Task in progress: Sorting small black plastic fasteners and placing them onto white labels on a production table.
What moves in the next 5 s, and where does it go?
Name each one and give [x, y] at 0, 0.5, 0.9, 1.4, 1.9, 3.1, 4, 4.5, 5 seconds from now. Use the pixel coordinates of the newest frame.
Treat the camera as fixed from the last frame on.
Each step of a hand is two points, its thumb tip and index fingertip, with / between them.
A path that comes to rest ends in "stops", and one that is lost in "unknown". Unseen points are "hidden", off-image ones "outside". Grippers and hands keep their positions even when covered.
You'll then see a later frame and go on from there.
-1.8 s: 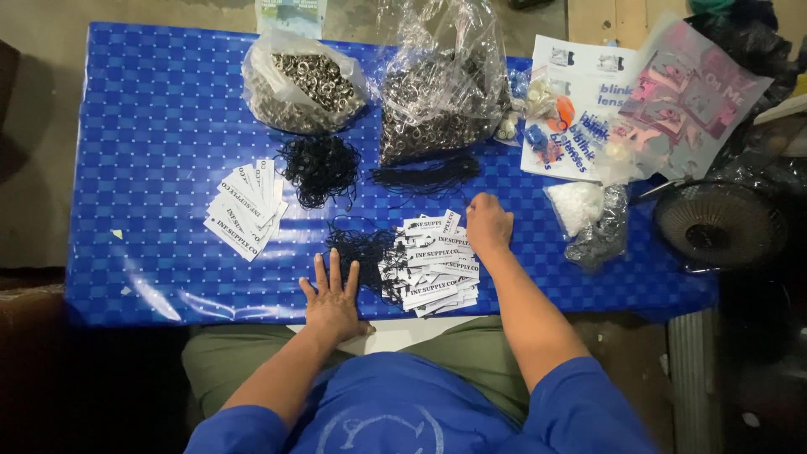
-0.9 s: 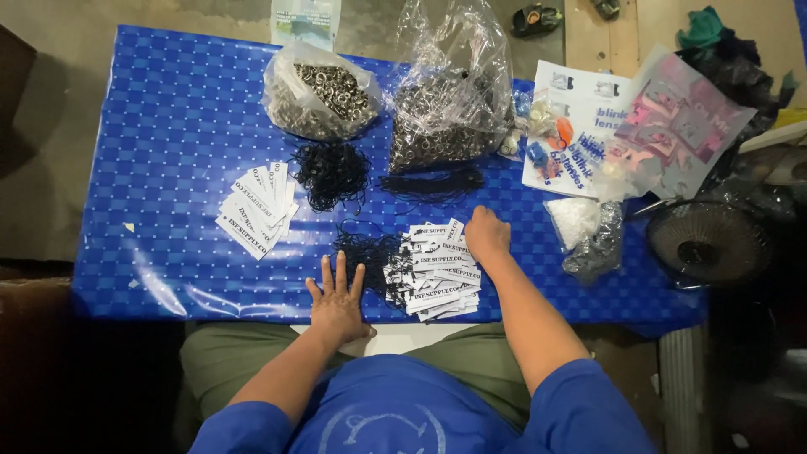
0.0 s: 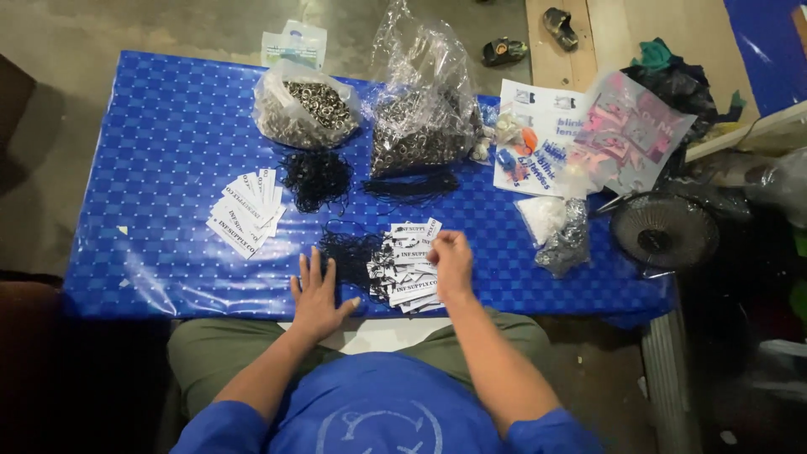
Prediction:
thin black string: [430, 250] [389, 278] [383, 286] [372, 281] [390, 279] [388, 298] [385, 306] [391, 304] [401, 301]
left hand: [361, 302]/[333, 261] [387, 272]/[391, 271] [369, 271]/[360, 251] [329, 262]/[322, 245] [346, 270]/[344, 273] [381, 293]/[375, 296] [383, 306]/[379, 313] [342, 277]/[339, 274] [280, 255]/[254, 226]
right hand: [435, 244]/[436, 237] [396, 280]/[398, 273] [393, 311]/[390, 304] [412, 299]/[410, 295] [434, 286]/[430, 282] [398, 300]/[397, 291] [383, 315]/[387, 320] [397, 307]/[396, 312] [406, 303]/[405, 310]

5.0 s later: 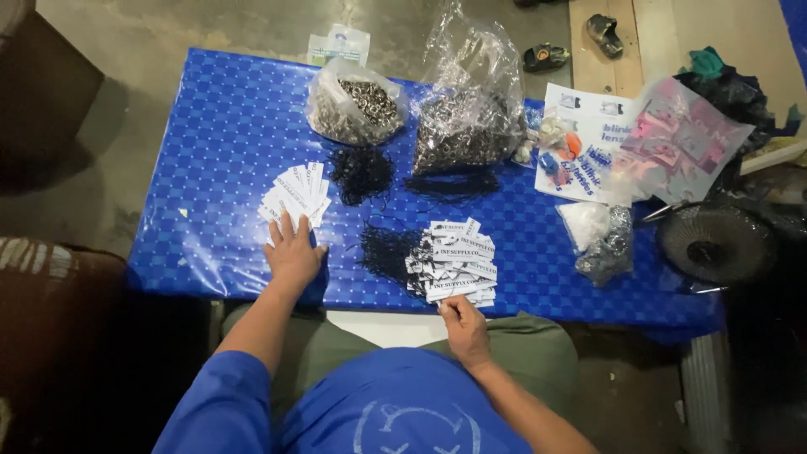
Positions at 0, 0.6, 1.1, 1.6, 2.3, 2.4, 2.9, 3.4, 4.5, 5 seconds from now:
white printed hang tag: [276, 222] [281, 221] [285, 230] [288, 230] [288, 232] [290, 231] [290, 231] [385, 269] [420, 288] [419, 311]
left hand: [325, 248]/[303, 219] [304, 239]/[281, 238] [296, 249]/[271, 251] [291, 254]/[273, 255] [291, 253]/[270, 251] [292, 253]/[272, 251] [294, 254]/[282, 250] [360, 283]/[359, 271] [407, 257]/[415, 249] [417, 278]/[418, 290]
right hand: [445, 304]/[444, 310] [439, 306]/[438, 310] [441, 308]/[439, 312] [440, 303]/[439, 312] [437, 303]/[437, 310] [438, 302]/[437, 310] [439, 303]/[438, 310] [438, 304]/[440, 310] [430, 297]/[425, 299] [430, 302]/[429, 304]

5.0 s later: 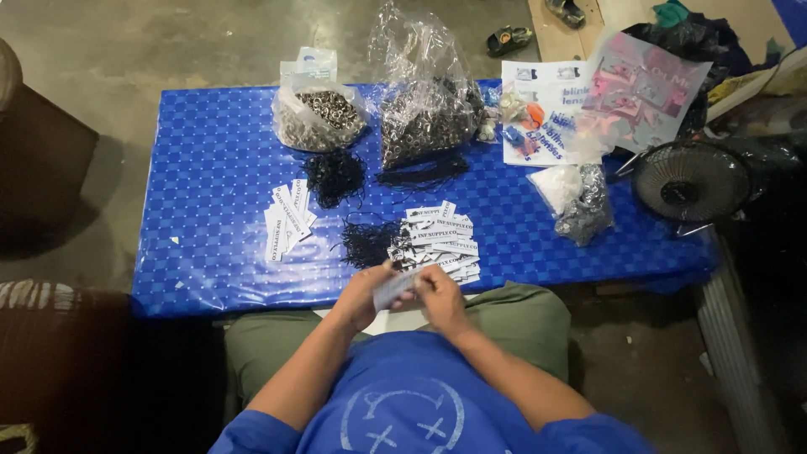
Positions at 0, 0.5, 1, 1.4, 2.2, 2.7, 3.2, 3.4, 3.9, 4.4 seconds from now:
white printed hang tag: [396, 289] [392, 264] [397, 288] [400, 295] [395, 307] [396, 311] [398, 305] [395, 308] [405, 298] [414, 288]
thin black string: [417, 277] [410, 281] [416, 263] [416, 270] [408, 284] [408, 282] [406, 280] [404, 278] [393, 273] [394, 271]
left hand: [398, 263]/[402, 275] [393, 264]/[381, 236] [395, 268]/[405, 262] [411, 276]/[416, 267] [405, 284]/[407, 291] [402, 284]/[401, 290] [401, 285]/[397, 285] [399, 280]/[396, 285] [393, 273]/[398, 280] [382, 267]/[384, 268]
right hand: [415, 284]/[415, 286] [406, 286]/[405, 288] [418, 267]/[420, 272] [417, 270]/[421, 276] [408, 288]/[412, 292] [408, 287]/[411, 293] [408, 288]/[409, 293] [408, 291]/[406, 283] [408, 293]/[400, 265] [411, 286]/[410, 277]

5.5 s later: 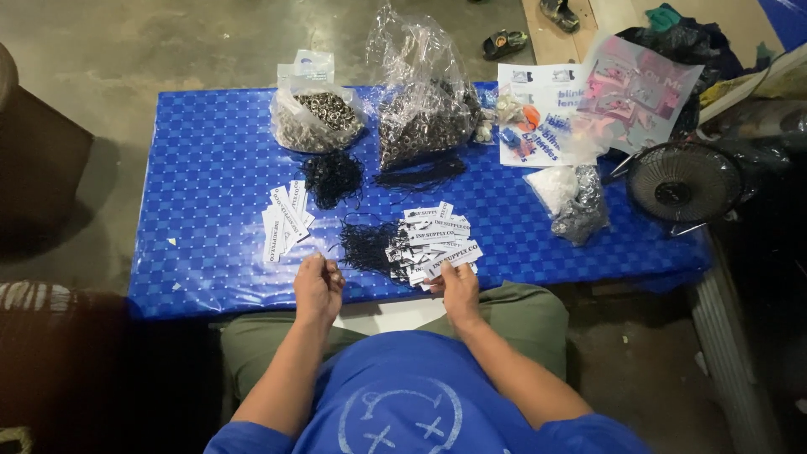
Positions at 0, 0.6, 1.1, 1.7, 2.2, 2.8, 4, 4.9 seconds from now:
white printed hang tag: [454, 260] [473, 242] [476, 225] [437, 248] [435, 269] [460, 252] [442, 240] [442, 240]
thin black string: [382, 270] [402, 268] [400, 258] [411, 276] [404, 278] [406, 266] hidden hidden
left hand: [318, 255]/[317, 264] [345, 267]/[346, 268] [344, 263]/[344, 264] [428, 290]/[420, 272] [423, 288]/[420, 286] [381, 270]/[378, 270] [364, 271]/[341, 247] [371, 278]/[343, 249]
right hand: [443, 262]/[438, 271] [462, 257]/[467, 253] [470, 239]/[472, 237] [428, 256]/[429, 265] [410, 280]/[414, 281] [474, 253]/[474, 253] [469, 222]/[467, 214] [459, 194]/[462, 181]

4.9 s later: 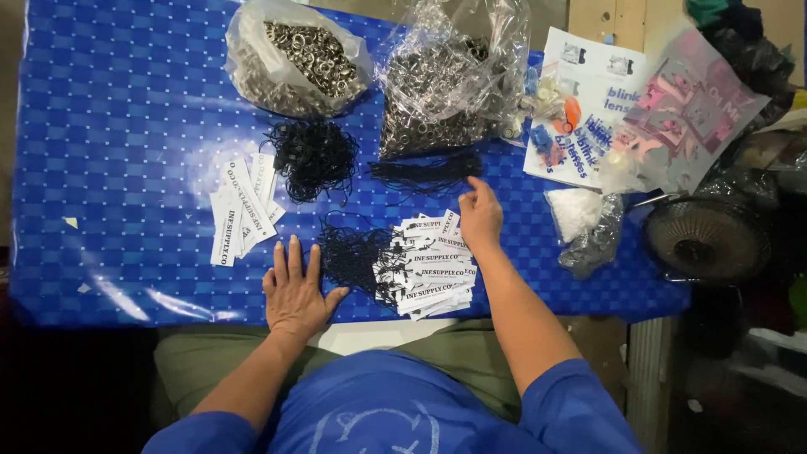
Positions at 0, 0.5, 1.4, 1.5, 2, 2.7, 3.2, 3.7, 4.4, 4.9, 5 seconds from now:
thin black string: [441, 188] [441, 188] [441, 188] [442, 191] [448, 199] [460, 218] [464, 224] [468, 229] [477, 259] [465, 266] [446, 272]
left hand: [347, 289]/[315, 247] [345, 288]/[314, 246] [346, 289]/[315, 247] [346, 289]/[315, 246] [345, 288]/[315, 246] [346, 287]/[315, 245] [345, 286]/[313, 244] [343, 284]/[312, 243] [343, 284]/[311, 242] [361, 288]/[336, 250] [392, 306]/[383, 265]
right hand: [465, 197]/[470, 181] [466, 199]/[467, 186] [466, 202]/[467, 189] [465, 202]/[464, 193] [465, 205]/[470, 205] [485, 211]/[485, 214] [480, 226]/[479, 221] [484, 232]/[483, 227] [490, 261]/[490, 256] [476, 277]/[475, 269] [459, 280]/[457, 271]

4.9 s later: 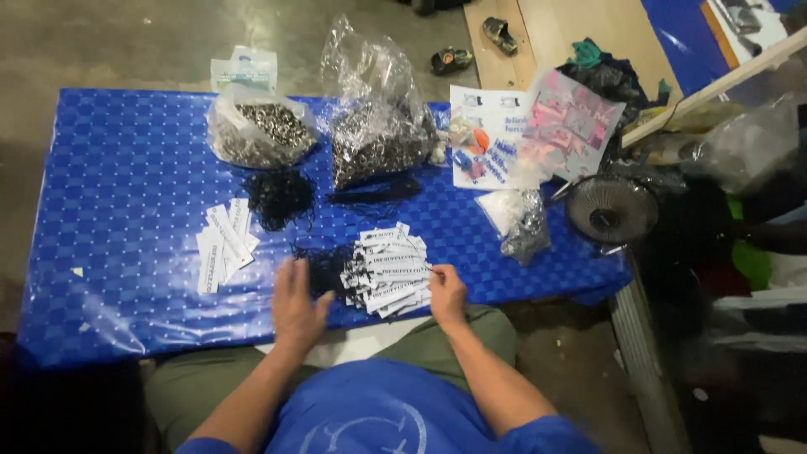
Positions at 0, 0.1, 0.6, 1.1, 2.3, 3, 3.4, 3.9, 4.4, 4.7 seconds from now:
thin black string: [424, 270] [408, 276] [381, 318] [370, 302] [357, 304] [358, 306] [367, 317] [360, 331] stops
left hand: [332, 294]/[304, 258] [361, 305]/[347, 268] [383, 319]/[387, 303] [331, 297]/[331, 281] [308, 302]/[312, 319] [312, 309]/[314, 313] [349, 319]/[346, 325] [363, 325]/[356, 344] [362, 327]/[344, 343] [354, 320]/[350, 327]
right hand: [436, 277]/[434, 271] [420, 280]/[417, 273] [380, 323]/[385, 325] [394, 315]/[395, 313] [404, 302]/[405, 302] [405, 303]/[403, 299] [391, 316]/[387, 296] [363, 340]/[364, 337] [365, 340]/[367, 345] [373, 327]/[375, 332]

